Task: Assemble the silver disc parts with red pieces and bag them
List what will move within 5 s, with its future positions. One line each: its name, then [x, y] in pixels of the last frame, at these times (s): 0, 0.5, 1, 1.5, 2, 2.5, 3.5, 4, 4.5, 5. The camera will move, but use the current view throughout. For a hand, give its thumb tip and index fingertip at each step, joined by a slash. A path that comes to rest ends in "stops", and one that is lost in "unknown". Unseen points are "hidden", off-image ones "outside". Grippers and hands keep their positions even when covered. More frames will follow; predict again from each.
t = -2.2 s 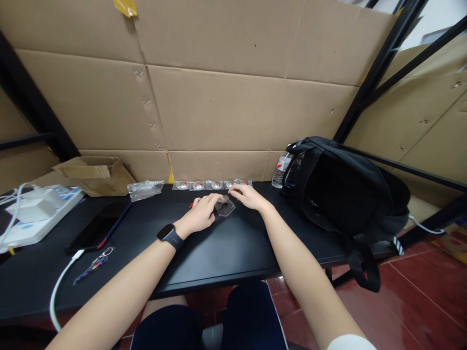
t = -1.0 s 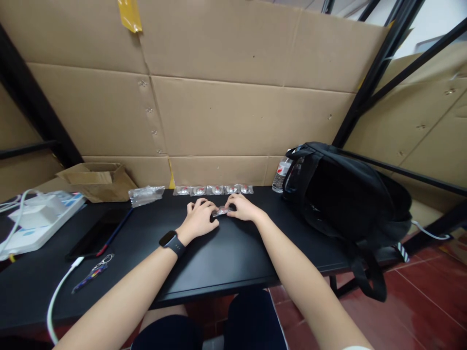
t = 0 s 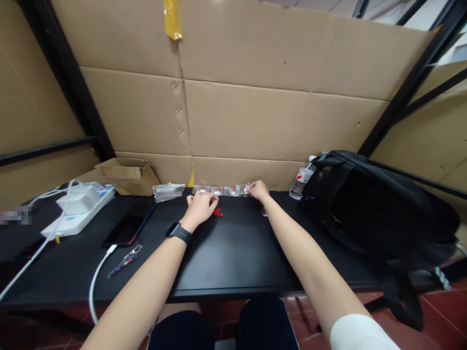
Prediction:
clear plastic bag with disc parts: [248, 189] [264, 193] stops
silver disc: hidden [265, 210] [264, 210] [247, 201] [241, 205] [239, 205] [235, 205] [240, 216] [245, 217] [245, 217]
small red piece: hidden hidden [221, 214] [228, 202] [232, 204] [232, 203] [237, 205] [242, 211] stops
left hand: [215, 201]/[217, 202] [220, 214]/[221, 215] [225, 205]/[225, 207] [230, 203]/[230, 203] [233, 206]/[234, 207] [231, 205]/[233, 204] [235, 210]/[241, 201] [227, 221]/[236, 208] [224, 213]/[222, 217] [227, 213]/[225, 217]
right hand: [247, 192]/[248, 190] [263, 218]/[258, 204] [264, 213]/[260, 207] [241, 209]/[240, 197] [236, 213]/[236, 198] [236, 213]/[236, 200] [238, 207]/[239, 209] [242, 212]/[242, 214] [265, 219]/[261, 209] [258, 212]/[256, 202]

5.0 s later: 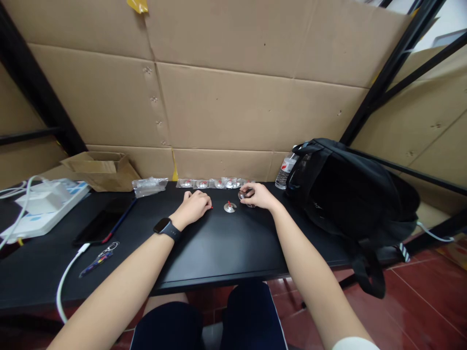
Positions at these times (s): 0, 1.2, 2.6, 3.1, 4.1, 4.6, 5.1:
silver disc: [230, 207] [230, 207] [230, 207] [230, 207] [233, 209] [224, 194] [221, 197]
silver disc: [243, 194] [221, 195] [221, 216] [221, 216] [221, 216] [217, 194] [219, 197]
small clear plastic bag: hidden hidden hidden [153, 184] [217, 192] hidden hidden
small red piece: [230, 204] [230, 204] [230, 204] [230, 204] [234, 204] [227, 194] hidden
small red piece: [210, 206] [217, 194] [221, 213] [221, 213] [221, 212] [214, 193] hidden
left hand: [211, 205]/[209, 209] [216, 195]/[218, 196] [201, 205]/[204, 204] [168, 192]/[169, 183] [224, 214]/[224, 218] [215, 194]/[216, 195] [217, 195]/[218, 194]
right hand: [242, 202]/[240, 193] [220, 198]/[221, 197] [245, 208]/[242, 196] [244, 208]/[240, 199] [236, 209]/[232, 210] [225, 195]/[227, 196] [223, 195]/[221, 187]

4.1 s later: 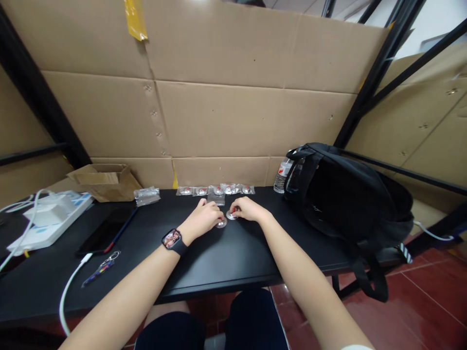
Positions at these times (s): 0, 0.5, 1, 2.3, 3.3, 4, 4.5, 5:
silver disc: [232, 215] [223, 201] [220, 203] [232, 209] [238, 211] [231, 210] [227, 216] hidden
silver disc: [221, 223] [216, 201] [218, 204] [231, 210] [237, 212] [230, 212] [226, 218] hidden
small clear plastic bag: [216, 198] hidden hidden [227, 224] [224, 207] [224, 208] [226, 216] [225, 206]
small red piece: [233, 210] [226, 201] hidden hidden hidden hidden hidden hidden
small red piece: [220, 219] [214, 200] hidden hidden hidden hidden hidden hidden
left hand: [223, 220]/[224, 224] [213, 201]/[215, 202] [215, 202]/[217, 200] [224, 237]/[224, 230] [224, 232]/[234, 223] [224, 232]/[234, 224] [220, 225]/[224, 221] [217, 211]/[217, 212]
right hand: [235, 215]/[231, 216] [224, 201]/[225, 202] [221, 201]/[219, 194] [232, 217]/[228, 206] [233, 222]/[235, 215] [232, 215]/[231, 210] [229, 209]/[227, 207] [231, 210]/[232, 210]

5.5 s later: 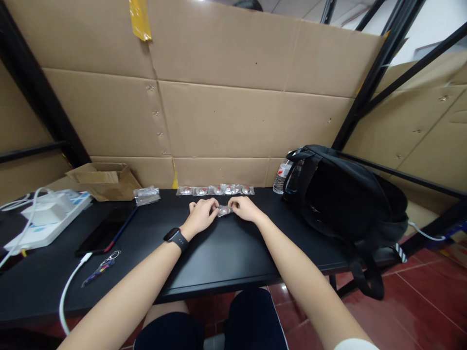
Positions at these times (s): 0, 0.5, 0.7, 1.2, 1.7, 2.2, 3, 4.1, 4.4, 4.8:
small clear plastic bag: [224, 210] [221, 208] [221, 205] [241, 189] [244, 189] stops
silver disc: hidden hidden hidden [249, 207] [249, 207] [248, 206] [230, 194] [223, 199] stops
small red piece: hidden hidden hidden hidden [203, 212] [204, 214] [209, 202] [208, 208] [209, 206] [213, 203]
left hand: [218, 210]/[218, 208] [218, 213]/[222, 207] [217, 207]/[218, 205] [207, 207]/[209, 204] [202, 214]/[204, 212] [202, 213]/[202, 215] [207, 204]/[205, 205] [210, 211]/[211, 211] [213, 213]/[208, 208] [215, 210]/[212, 208]
right hand: [234, 209]/[228, 206] [227, 211]/[223, 210] [224, 210]/[222, 204] [243, 193]/[244, 191] [247, 192]/[247, 189] [248, 215]/[245, 205] [223, 201]/[223, 190] [218, 207]/[219, 195] stops

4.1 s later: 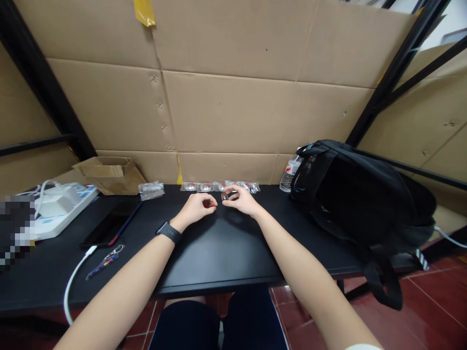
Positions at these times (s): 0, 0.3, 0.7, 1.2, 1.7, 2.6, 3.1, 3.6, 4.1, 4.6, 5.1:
silver disc: [228, 195] [227, 197] [226, 197] [223, 197] [222, 197] [221, 203] [231, 213] [234, 219] stops
silver disc: hidden hidden hidden hidden hidden hidden hidden [251, 203] [254, 203] [243, 196] [225, 196]
small clear plastic bag: hidden hidden hidden hidden hidden hidden [152, 188] [208, 186] [224, 197] stops
small red piece: [212, 204] [214, 203] [218, 200] [216, 198] [217, 196] [221, 203] [232, 208] [235, 216] [235, 216] [235, 216] hidden
small red piece: hidden hidden hidden hidden hidden hidden hidden hidden [203, 205] [205, 204] [215, 196]
left hand: [215, 208]/[215, 208] [218, 210]/[212, 204] [219, 207]/[216, 204] [216, 199]/[217, 200] [216, 198]/[216, 200] [210, 195]/[215, 194] [156, 197]/[156, 191] [203, 192]/[206, 191] [199, 207]/[200, 205] [203, 205]/[202, 209] [215, 197]/[216, 198]
right hand: [223, 204]/[223, 192] [222, 206]/[223, 193] [223, 205]/[223, 193] [219, 206]/[220, 193] [217, 206]/[219, 193] [224, 202]/[224, 204] [235, 206]/[234, 209] [246, 206]/[245, 201] [253, 211]/[251, 201] [243, 205]/[240, 196] [220, 204]/[219, 191]

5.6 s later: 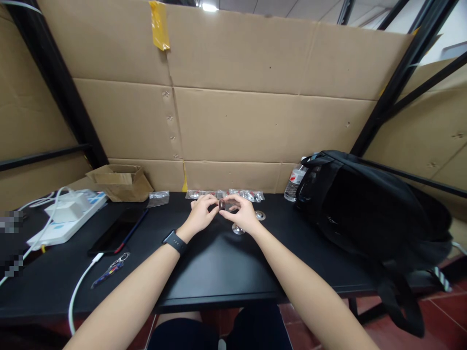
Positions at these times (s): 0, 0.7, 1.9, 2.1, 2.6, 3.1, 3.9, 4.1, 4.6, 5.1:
silver disc: [238, 228] [238, 228] [237, 228] [238, 226] [228, 206] [226, 208] [236, 201] [236, 205] [231, 210] [232, 214]
silver disc: [228, 205] [226, 206] [221, 225] [221, 225] [224, 206] [224, 208] [235, 202] [235, 206] [230, 211] [231, 215]
small clear plastic bag: [228, 205] [228, 205] [228, 205] [228, 205] hidden hidden [227, 208] [224, 214] [224, 218] [227, 218]
small red piece: hidden hidden [238, 223] [238, 221] [232, 205] hidden hidden hidden hidden hidden
small red piece: [220, 205] [220, 204] [221, 220] [221, 220] [221, 206] hidden hidden hidden hidden hidden
left hand: [219, 206]/[222, 207] [218, 206]/[221, 207] [223, 220]/[223, 224] [223, 220]/[222, 224] [222, 206]/[223, 207] [223, 207]/[224, 207] [216, 215]/[230, 206] [217, 215]/[226, 214] [223, 219]/[220, 224] [225, 229]/[227, 229]
right hand: [222, 213]/[223, 202] [221, 211]/[223, 204] [239, 228]/[239, 228] [238, 224]/[238, 225] [229, 204]/[232, 206] [227, 205]/[225, 199] [233, 201]/[233, 198] [232, 202]/[232, 200] [229, 205]/[227, 203] [229, 208]/[227, 208]

